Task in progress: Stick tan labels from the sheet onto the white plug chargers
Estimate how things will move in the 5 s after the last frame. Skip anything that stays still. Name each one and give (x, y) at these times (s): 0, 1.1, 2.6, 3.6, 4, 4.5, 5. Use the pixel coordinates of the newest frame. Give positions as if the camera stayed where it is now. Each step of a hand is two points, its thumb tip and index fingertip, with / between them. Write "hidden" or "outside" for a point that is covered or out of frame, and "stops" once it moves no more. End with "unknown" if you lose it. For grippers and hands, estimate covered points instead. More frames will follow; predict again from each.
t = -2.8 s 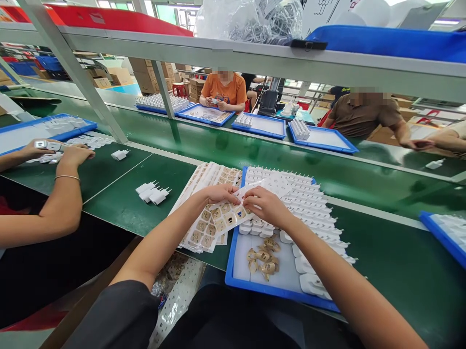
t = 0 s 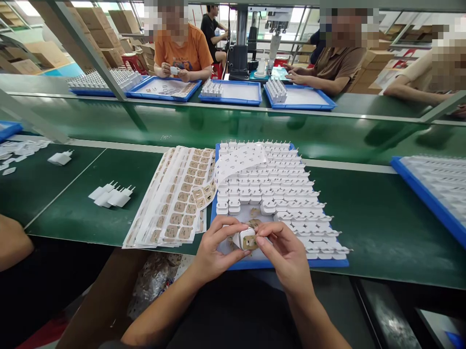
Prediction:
tan label: (249, 241) (246, 242) (239, 235) (243, 244) (244, 246) stops
left hand: (249, 248)/(249, 226) (248, 247)/(248, 230) (244, 242)/(233, 228) (247, 243)/(241, 238) (246, 244)/(240, 243) (245, 245)/(241, 244) (248, 248)/(243, 239)
right hand: (259, 236)/(260, 238) (254, 237)/(258, 238) (250, 233)/(243, 223) (248, 234)/(249, 235) (247, 239)/(247, 238) (245, 241)/(247, 239) (255, 233)/(250, 228)

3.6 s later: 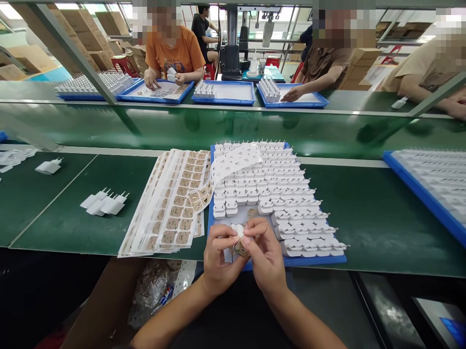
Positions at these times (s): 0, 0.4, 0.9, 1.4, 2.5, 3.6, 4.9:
white backing sheet with tan labels: (226, 169) (226, 169) (226, 169) (226, 169) (226, 169) (217, 172) (270, 204)
white plug charger: (239, 237) (238, 239) (238, 240) (241, 244) (131, 204) (116, 204) (116, 204)
left hand: (245, 245)/(238, 241) (244, 246)/(238, 246) (243, 248)/(239, 247) (246, 250)/(240, 242) (135, 211)/(123, 206) (207, 194)/(209, 175) (244, 204)/(245, 206)
right hand: (246, 237)/(246, 238) (245, 242)/(244, 240) (243, 244)/(244, 242) (252, 235)/(247, 231) (261, 224)/(259, 212) (234, 176)/(221, 168) (253, 208)/(245, 201)

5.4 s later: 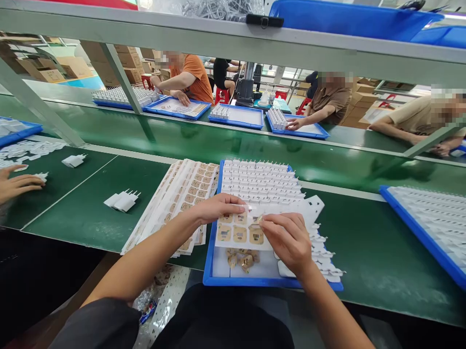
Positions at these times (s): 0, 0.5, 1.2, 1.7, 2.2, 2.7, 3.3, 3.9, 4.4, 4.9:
white backing sheet with tan labels: (267, 215) (253, 198) (249, 200) stops
white plug charger: hidden hidden hidden (244, 238) (240, 248) (242, 252) (242, 252) (242, 251) stops
tan label: (256, 235) (266, 240) (279, 247) (245, 264) (249, 271) (247, 254) (246, 254) (245, 253) (245, 252) (241, 252)
left hand: (249, 209)/(246, 213) (229, 190)/(231, 184) (233, 225)/(236, 224) (241, 252)/(235, 231) (241, 261)/(241, 237) (241, 266)/(246, 243) (241, 266)/(247, 243) (240, 264)/(247, 242) (242, 262)/(246, 242) (242, 261)/(237, 245)
right hand: (266, 224)/(260, 223) (303, 243)/(303, 239) (289, 248)/(286, 247) (254, 261)/(251, 263) (255, 256)/(254, 256) (257, 244)/(254, 245) (255, 246)/(253, 246) (252, 245)/(251, 243) (246, 246)/(248, 241) (249, 246)/(242, 241)

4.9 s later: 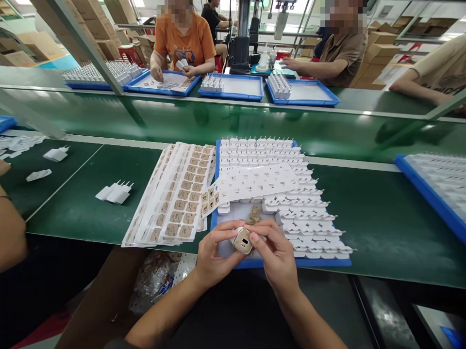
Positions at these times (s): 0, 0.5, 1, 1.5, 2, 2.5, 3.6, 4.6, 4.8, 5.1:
white backing sheet with tan labels: (250, 182) (250, 182) (250, 182) (250, 182) (250, 182) (250, 182) (243, 179) (268, 192) (280, 201) (289, 208)
white plug charger: (242, 239) (243, 239) (245, 241) (246, 241) (245, 243) (222, 225) (123, 196) stops
tan label: (244, 241) (244, 241) (246, 245) (246, 245) (248, 244) (253, 221) hidden hidden hidden hidden
tan label: hidden hidden hidden hidden hidden hidden hidden (244, 208) (257, 214) (266, 216)
left hand: (246, 249)/(238, 235) (246, 244)/(244, 232) (248, 245)/(249, 236) (248, 245)/(249, 235) (246, 248)/(251, 233) (227, 234)/(224, 216) (177, 190)/(179, 180) (251, 245)/(262, 242) (251, 215)/(258, 220) (252, 215)/(247, 204)
right hand: (252, 234)/(244, 230) (248, 234)/(246, 233) (248, 236)/(248, 236) (249, 235)/(249, 235) (255, 232)/(249, 231) (269, 228)/(262, 218) (249, 191)/(242, 182) (291, 219)/(277, 202) (304, 231)/(294, 213) (307, 233)/(302, 216)

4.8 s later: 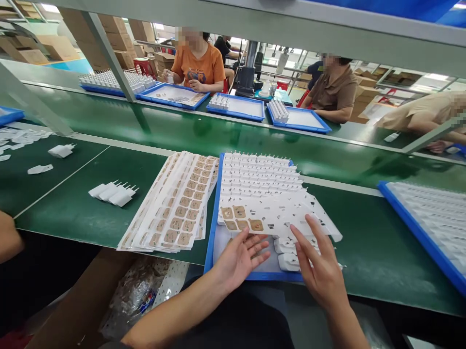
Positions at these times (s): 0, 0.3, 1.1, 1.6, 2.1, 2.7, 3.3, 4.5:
white backing sheet with tan labels: (278, 214) (286, 221) (285, 218) (277, 212) stops
white plug charger: hidden hidden hidden hidden hidden (265, 253) (254, 251) (250, 250)
tan label: (256, 225) (264, 227) (259, 228) (307, 238) (317, 251) (271, 288) (262, 270) (257, 252)
left hand: (251, 226)/(256, 231) (252, 225)/(247, 215) (239, 209)/(239, 211) (226, 190)/(215, 170) (287, 270)/(294, 263) (259, 259)/(256, 231) (255, 265)/(250, 246) (249, 262)/(253, 240)
right hand: (298, 244)/(291, 226) (301, 246)/(298, 229) (266, 233)/(260, 229) (318, 242)/(315, 238) (330, 256)/(330, 252) (283, 287)/(285, 288) (270, 264)/(269, 265) (267, 247)/(267, 248)

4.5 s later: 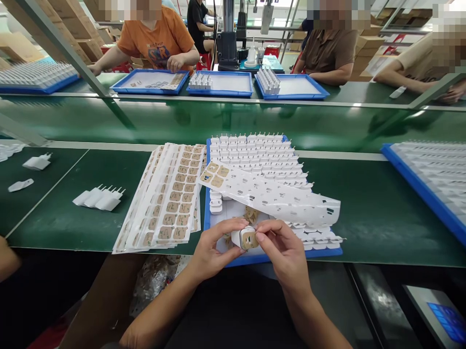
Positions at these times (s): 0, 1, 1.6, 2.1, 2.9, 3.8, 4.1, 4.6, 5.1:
white plug charger: (243, 238) (244, 237) (241, 235) (242, 236) (243, 237) (233, 225) (169, 215) (106, 201) (95, 207)
tan label: (249, 239) (246, 240) (241, 239) (243, 242) (246, 247) (249, 257) hidden hidden hidden
left hand: (243, 249)/(245, 227) (242, 246)/(246, 231) (240, 246)/(234, 235) (240, 244)/(237, 241) (243, 244)/(242, 248) (234, 234)/(228, 221) (183, 219)/(175, 203) (118, 207)/(105, 207) (214, 174)/(208, 177)
right hand: (260, 232)/(259, 234) (252, 230)/(253, 232) (253, 231)/(245, 226) (248, 232)/(246, 231) (248, 238)/(250, 235) (258, 248)/(252, 250) (255, 227)/(252, 216) (252, 226)/(247, 219) (226, 195)/(216, 189)

